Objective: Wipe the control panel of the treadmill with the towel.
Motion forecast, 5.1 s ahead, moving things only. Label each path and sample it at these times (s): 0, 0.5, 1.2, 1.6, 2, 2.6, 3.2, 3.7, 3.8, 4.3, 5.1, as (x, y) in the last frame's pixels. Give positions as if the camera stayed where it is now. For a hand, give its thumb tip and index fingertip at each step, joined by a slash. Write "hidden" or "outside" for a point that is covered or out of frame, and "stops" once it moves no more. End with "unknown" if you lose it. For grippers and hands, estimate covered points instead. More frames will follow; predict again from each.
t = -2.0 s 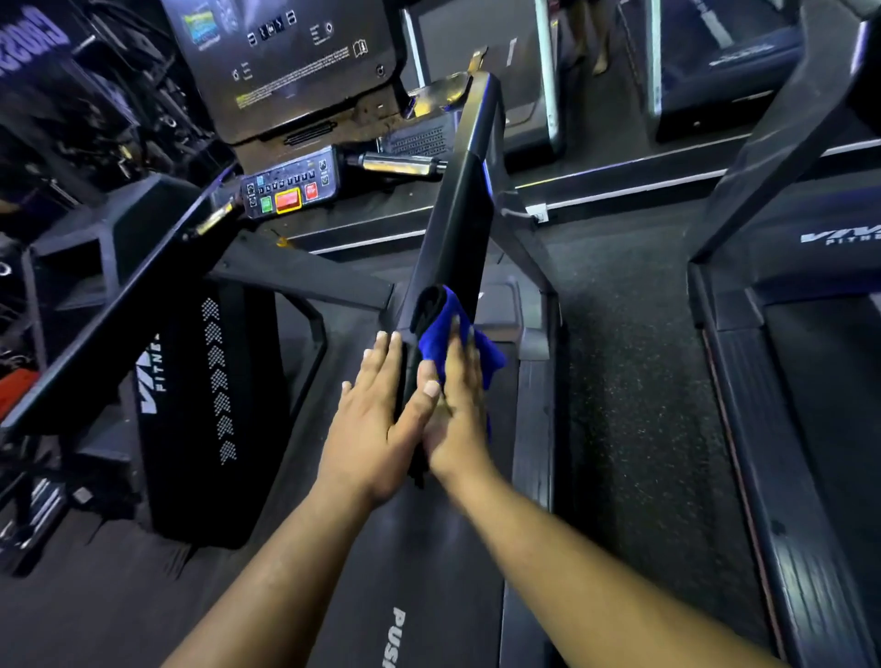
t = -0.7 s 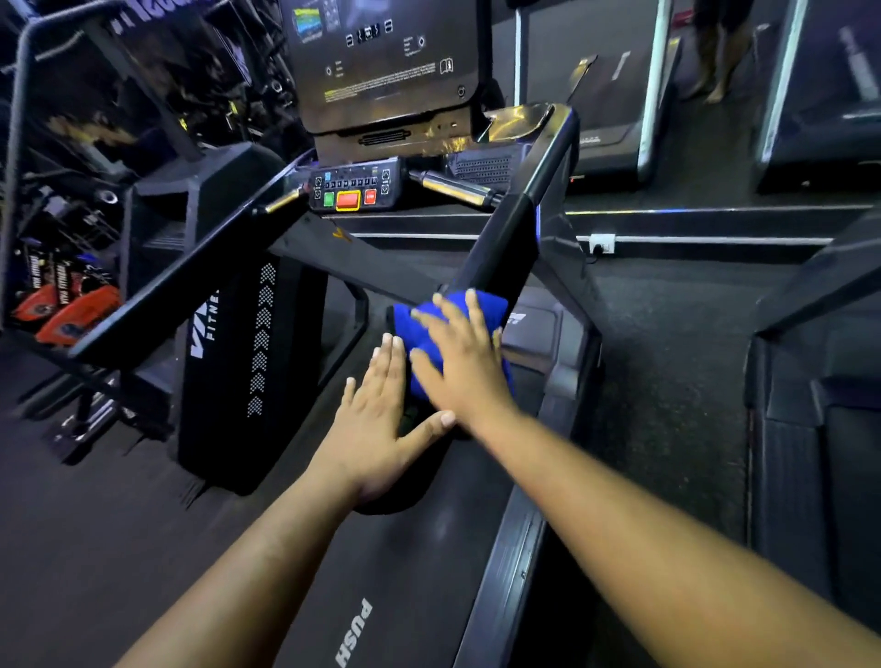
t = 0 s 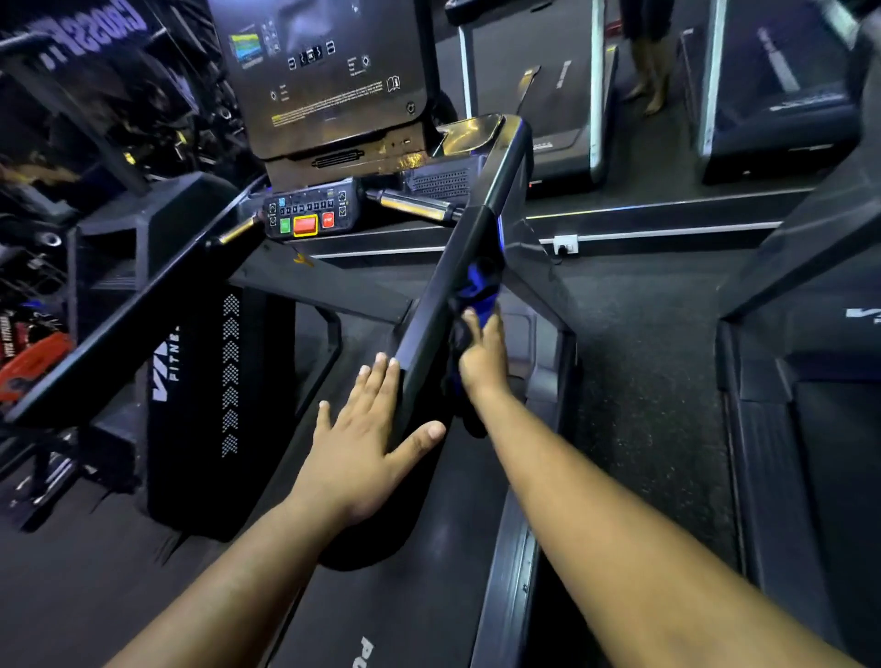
blue microfiber towel: (476, 300) (479, 254) (492, 281) (489, 216) (444, 309) (347, 507) outside outside outside outside outside
left hand: (436, 430)/(395, 358) (475, 316)/(424, 279) (477, 313)/(430, 278) (468, 312)/(415, 271) (383, 376)/(354, 328) (272, 549)/(293, 467) outside/(375, 618) outside outside/(764, 652) outside/(865, 546) outside
right hand: (463, 302)/(479, 303) (449, 237)/(454, 213) (478, 294)/(495, 279) (449, 219)/(451, 211) (400, 323)/(399, 303) (297, 537)/(315, 473) outside/(486, 569) outside outside outside outside

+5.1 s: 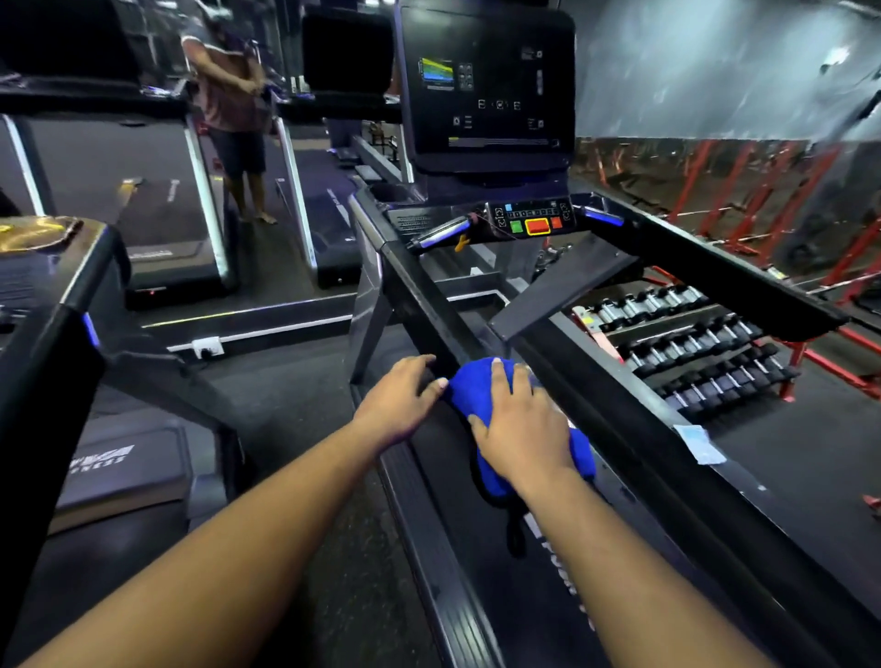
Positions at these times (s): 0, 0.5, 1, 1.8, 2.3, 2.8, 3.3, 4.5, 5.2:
blue microfiber towel: (509, 420) (488, 401) (473, 376) (464, 363) (444, 332) (403, 278) (387, 263) (377, 257) (397, 263)
left hand: (440, 380)/(429, 357) (433, 334)/(446, 307) (451, 325)/(483, 314) (425, 309)/(481, 320) (392, 280)/(445, 284) (359, 239)/(418, 240) (355, 222)/(417, 234) (355, 217)/(417, 233) (361, 200)/(421, 223)
right hand: (471, 411)/(502, 358) (454, 384)/(473, 326) (429, 351)/(480, 309) (451, 322)/(501, 337) (442, 301)/(477, 318) (405, 264)/(430, 273) (391, 250)/(409, 259) (380, 241)/(395, 259) (404, 247)/(419, 256)

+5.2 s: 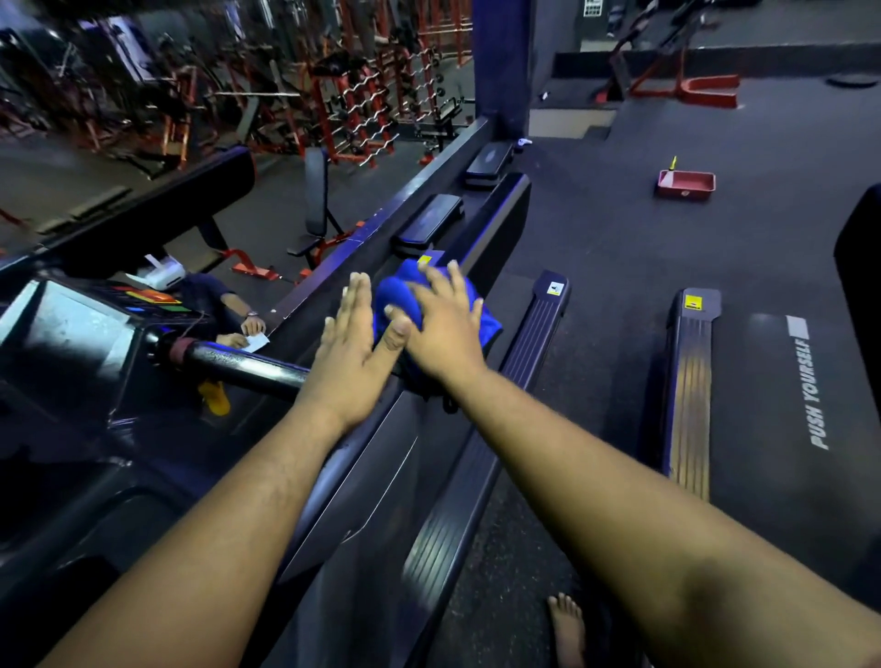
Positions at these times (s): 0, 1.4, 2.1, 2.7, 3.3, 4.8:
blue microfiber towel: (429, 310) (481, 242) (506, 206) (524, 212) (501, 209) (344, 435)
left hand: (404, 319)/(362, 274) (495, 283)/(447, 240) (495, 282)/(456, 244) (493, 284)/(455, 245) (494, 283)/(446, 237) (205, 630)/(88, 535)
right hand: (387, 325)/(397, 296) (467, 239)/(479, 218) (491, 187)/(496, 181) (525, 200)/(531, 213) (487, 203)/(495, 190) (282, 520)/(250, 439)

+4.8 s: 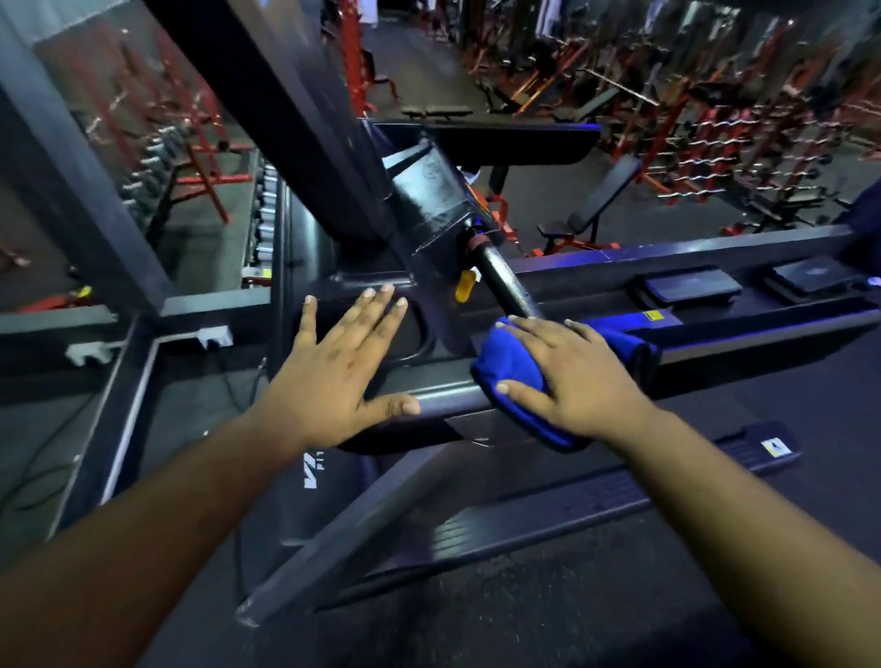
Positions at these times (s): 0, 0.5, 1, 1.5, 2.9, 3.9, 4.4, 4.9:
blue microfiber towel: (553, 375) (426, 348) (349, 364) (350, 374) (404, 332) (307, 355) (353, 338) (308, 356)
left hand: (417, 400)/(396, 301) (299, 370)/(296, 281) (279, 430)/(283, 276) (265, 407)/(299, 271) stops
right hand: (482, 387)/(490, 326) (349, 326)/(396, 273) (294, 352)/(311, 332) (291, 321)/(324, 320) (352, 326)/(381, 288) (256, 337)/(309, 360) (285, 345)/(321, 309) (236, 321)/(294, 357)

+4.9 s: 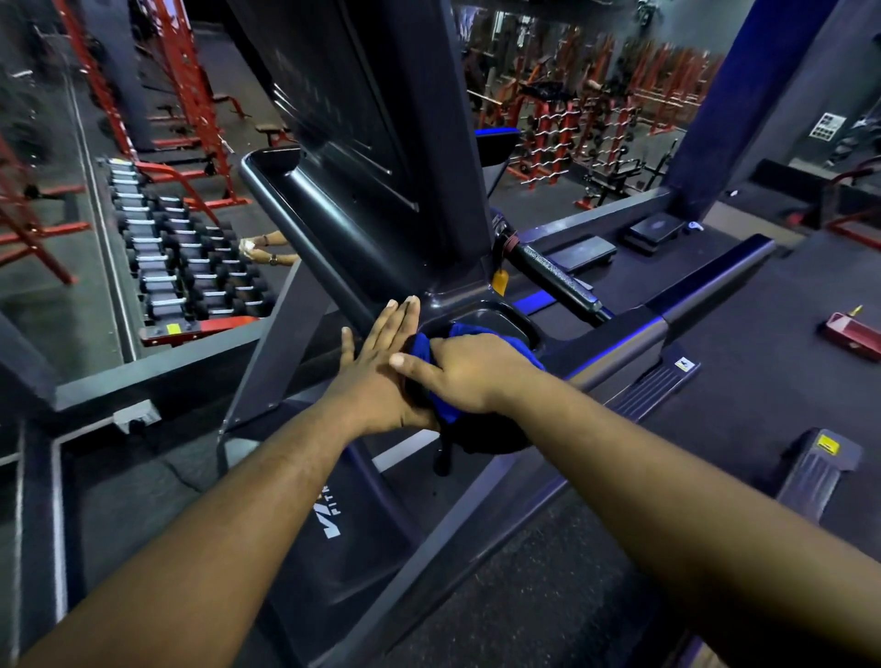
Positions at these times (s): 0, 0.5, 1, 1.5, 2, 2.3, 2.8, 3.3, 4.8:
blue microfiber towel: (475, 372) (480, 372) (499, 373) (525, 322) (537, 313) (608, 340) (663, 303) (714, 273) outside
left hand: (450, 429)/(415, 298) (449, 425)/(413, 300) (462, 432)/(416, 300) (551, 399)/(493, 298) (593, 366)/(522, 286) (602, 371)/(535, 289) (643, 371)/(575, 289) (750, 324)/(701, 262) outside
right hand: (398, 357)/(445, 379) (420, 395)/(432, 342) (449, 391)/(449, 341) (507, 349)/(506, 299) (525, 329)/(518, 285) (608, 362)/(585, 314) (652, 325)/(646, 293) (718, 291)/(711, 266) outside

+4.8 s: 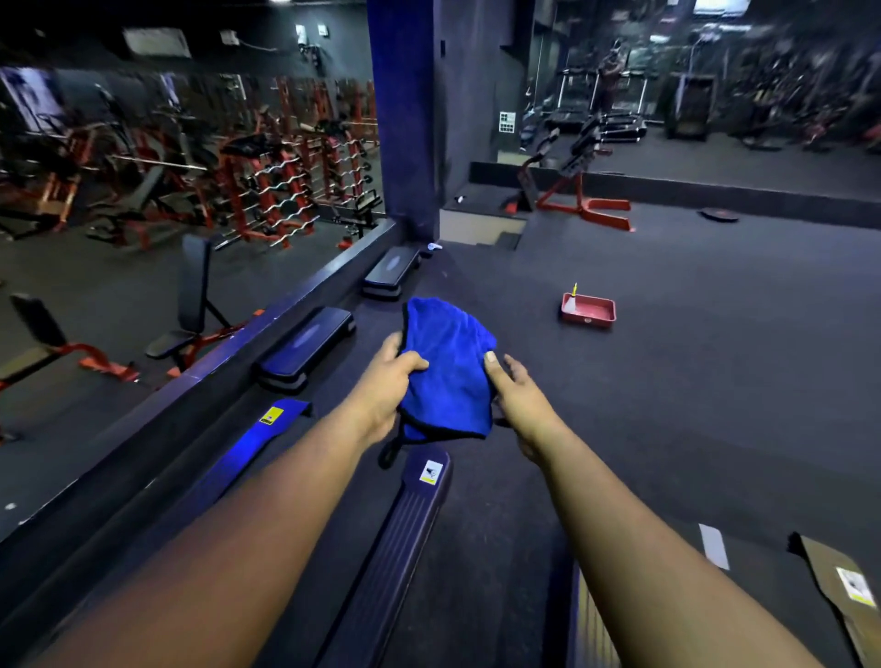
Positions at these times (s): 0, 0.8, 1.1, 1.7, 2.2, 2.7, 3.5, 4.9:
blue microfiber towel: (447, 369) (397, 274) (314, 260) (162, 386) (15, 535) outside outside outside
left hand: (426, 367)/(429, 341) (380, 240)/(382, 258) (278, 244)/(279, 256) (124, 384)/(104, 415) (38, 520)/(24, 572) outside outside outside
right hand: (480, 355)/(493, 358) (409, 251)/(410, 254) (315, 233)/(313, 238) (114, 356)/(119, 360) outside outside outside outside

